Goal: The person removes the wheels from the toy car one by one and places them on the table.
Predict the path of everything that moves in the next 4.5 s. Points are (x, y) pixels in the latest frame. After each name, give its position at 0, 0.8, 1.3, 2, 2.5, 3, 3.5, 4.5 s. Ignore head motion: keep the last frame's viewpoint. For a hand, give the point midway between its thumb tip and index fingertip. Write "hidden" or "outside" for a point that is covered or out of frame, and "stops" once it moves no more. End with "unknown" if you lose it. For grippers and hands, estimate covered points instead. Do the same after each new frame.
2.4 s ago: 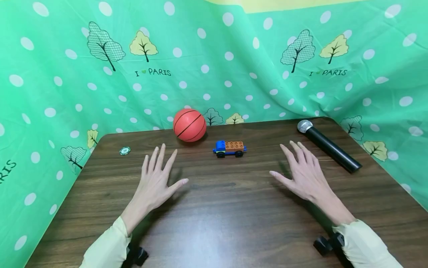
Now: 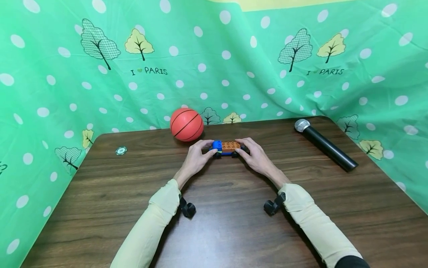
blue and orange toy car: (227, 148) (227, 148) (226, 152) (222, 160) (223, 161) stops
black toy wheel: (218, 156) (217, 156) (213, 160) (214, 174) (231, 174) (233, 175) stops
left hand: (221, 147) (221, 147) (219, 146) (231, 152) stops

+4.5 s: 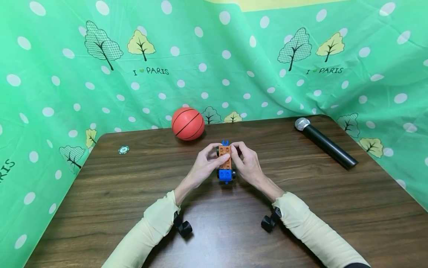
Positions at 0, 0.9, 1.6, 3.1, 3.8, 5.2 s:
black toy wheel: hidden hidden hidden (239, 146) (245, 142) (248, 143)
right hand: (238, 149) (238, 149) (239, 149) (243, 144) (250, 143) (253, 144)

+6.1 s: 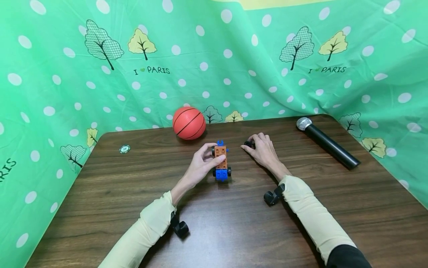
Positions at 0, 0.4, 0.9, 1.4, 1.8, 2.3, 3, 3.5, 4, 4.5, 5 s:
blue and orange toy car: (221, 161) (220, 161) (220, 160) (221, 159) (218, 156) (219, 154) stops
left hand: (228, 152) (226, 152) (227, 151) (227, 148) (224, 145) (227, 148) (229, 152) (228, 151) (227, 152) stops
right hand: (253, 144) (254, 144) (251, 144) (235, 163) (231, 163) (232, 161) (234, 157) (233, 159) stops

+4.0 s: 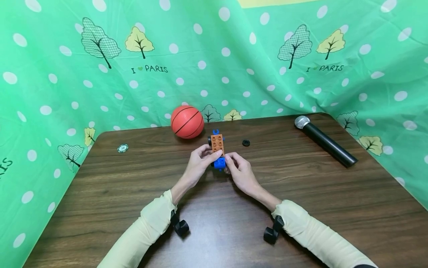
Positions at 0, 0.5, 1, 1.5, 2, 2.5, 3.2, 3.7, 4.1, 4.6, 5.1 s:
black toy wheel: hidden hidden hidden hidden hidden hidden (233, 156) (241, 153) (248, 149) (255, 143) (257, 141)
right hand: (231, 159) (232, 162) (232, 161) (233, 162) (232, 163) (231, 161) (237, 155) (245, 153) (252, 149) (260, 143) (263, 141)

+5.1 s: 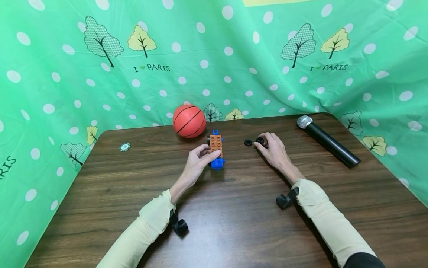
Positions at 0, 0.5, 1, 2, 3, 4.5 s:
blue and orange toy car: (216, 150) (216, 151) (216, 152) (217, 152) (227, 161) (219, 159)
black toy wheel: hidden hidden hidden hidden (213, 162) (224, 146)
left hand: (223, 151) (223, 152) (223, 152) (225, 154) (233, 161) (225, 151)
right hand: (265, 141) (264, 141) (263, 141) (265, 139) (236, 146) (232, 164)

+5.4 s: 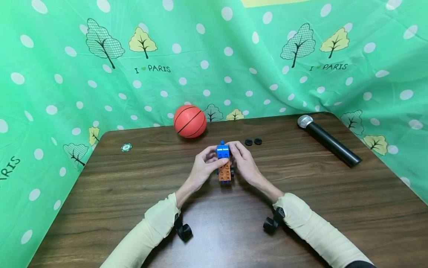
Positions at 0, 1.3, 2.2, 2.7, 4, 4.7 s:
black toy wheel: (230, 152) hidden hidden hidden (249, 144) (264, 141)
right hand: (235, 146) (235, 150) (236, 152) (236, 153) (255, 145) (270, 141)

